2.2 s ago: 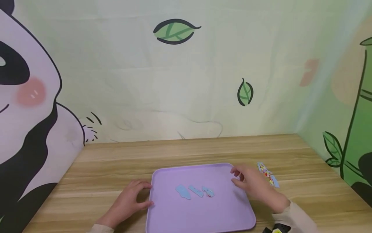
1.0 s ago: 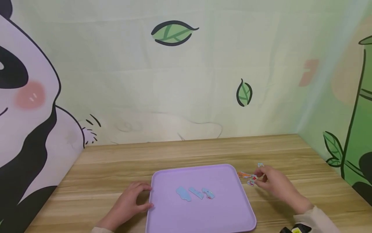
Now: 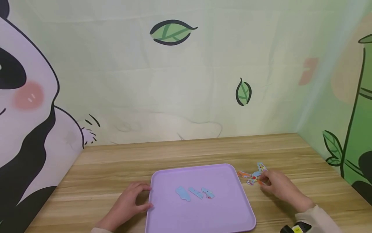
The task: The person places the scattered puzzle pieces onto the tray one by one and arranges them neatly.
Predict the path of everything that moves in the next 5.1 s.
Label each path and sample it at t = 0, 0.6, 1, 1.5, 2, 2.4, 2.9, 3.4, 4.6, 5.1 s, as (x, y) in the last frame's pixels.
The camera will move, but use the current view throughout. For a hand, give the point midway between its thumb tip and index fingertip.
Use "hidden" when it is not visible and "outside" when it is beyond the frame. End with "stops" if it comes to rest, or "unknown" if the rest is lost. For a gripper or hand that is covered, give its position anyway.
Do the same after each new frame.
small orange puzzle piece: (261, 182) (261, 182) (261, 181) (257, 179) (250, 177) (240, 178) (229, 183) (222, 187) (218, 191) (218, 191)
right hand: (252, 179) (252, 179) (252, 178) (250, 177) (241, 175) (233, 175) (224, 180) (218, 183) (214, 187) (215, 186)

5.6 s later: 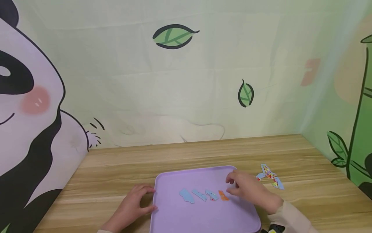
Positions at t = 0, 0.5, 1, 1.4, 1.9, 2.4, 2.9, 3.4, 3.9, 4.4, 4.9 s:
blue puzzle piece with yellow and red patch: (279, 183) (279, 183) (279, 183) (279, 183) (279, 183) (279, 183) (278, 180) (279, 180) (279, 181) (277, 178) (269, 179)
right hand: (222, 181) (232, 175) (239, 174) (247, 175) (256, 174) (262, 175) (265, 176) (265, 177) (266, 177) (265, 175) (258, 175)

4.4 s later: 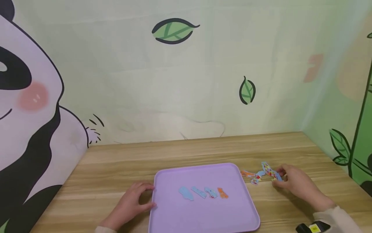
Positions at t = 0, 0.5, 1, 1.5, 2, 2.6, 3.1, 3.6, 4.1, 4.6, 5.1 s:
blue puzzle piece with yellow and red patch: (277, 177) (269, 177) (260, 177) (248, 179) (237, 183) (233, 187) (232, 188) stops
right hand: (265, 173) (258, 173) (249, 174) (237, 175) (228, 177) (225, 182) (224, 183) (224, 183) (225, 177) (230, 167) (233, 164)

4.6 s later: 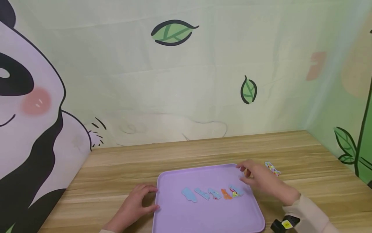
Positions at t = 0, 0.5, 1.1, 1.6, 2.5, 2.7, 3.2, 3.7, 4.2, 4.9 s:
long orange animal puzzle piece: (249, 174) (249, 174) (249, 174) (249, 174) (249, 174) (249, 174) (251, 168) (245, 169) (235, 176) (219, 196)
right hand: (233, 168) (236, 165) (239, 167) (241, 169) (241, 170) (241, 169) (242, 166) (237, 166) (229, 170) (214, 188)

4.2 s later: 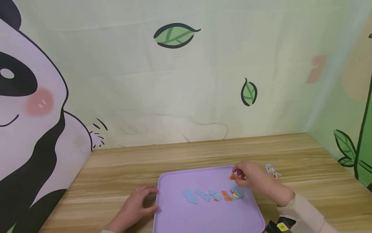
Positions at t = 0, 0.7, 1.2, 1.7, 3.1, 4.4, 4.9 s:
long orange animal puzzle piece: (235, 177) (219, 197) (209, 208) (204, 213) stops
right hand: (229, 172) (214, 189) (205, 200) (200, 206) (207, 189) (236, 164) (247, 163)

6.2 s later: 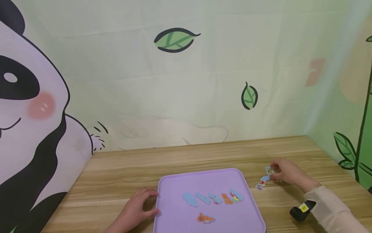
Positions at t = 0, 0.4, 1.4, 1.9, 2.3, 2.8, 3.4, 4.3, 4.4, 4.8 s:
multicolored patterned puzzle piece: (271, 172) (271, 171) (271, 172) (273, 169) (271, 165) (263, 167) (255, 173) (237, 195) (234, 201) (230, 210)
right hand: (262, 168) (262, 168) (262, 168) (264, 166) (261, 163) (253, 164) (245, 169) (228, 190) (226, 192) (221, 200)

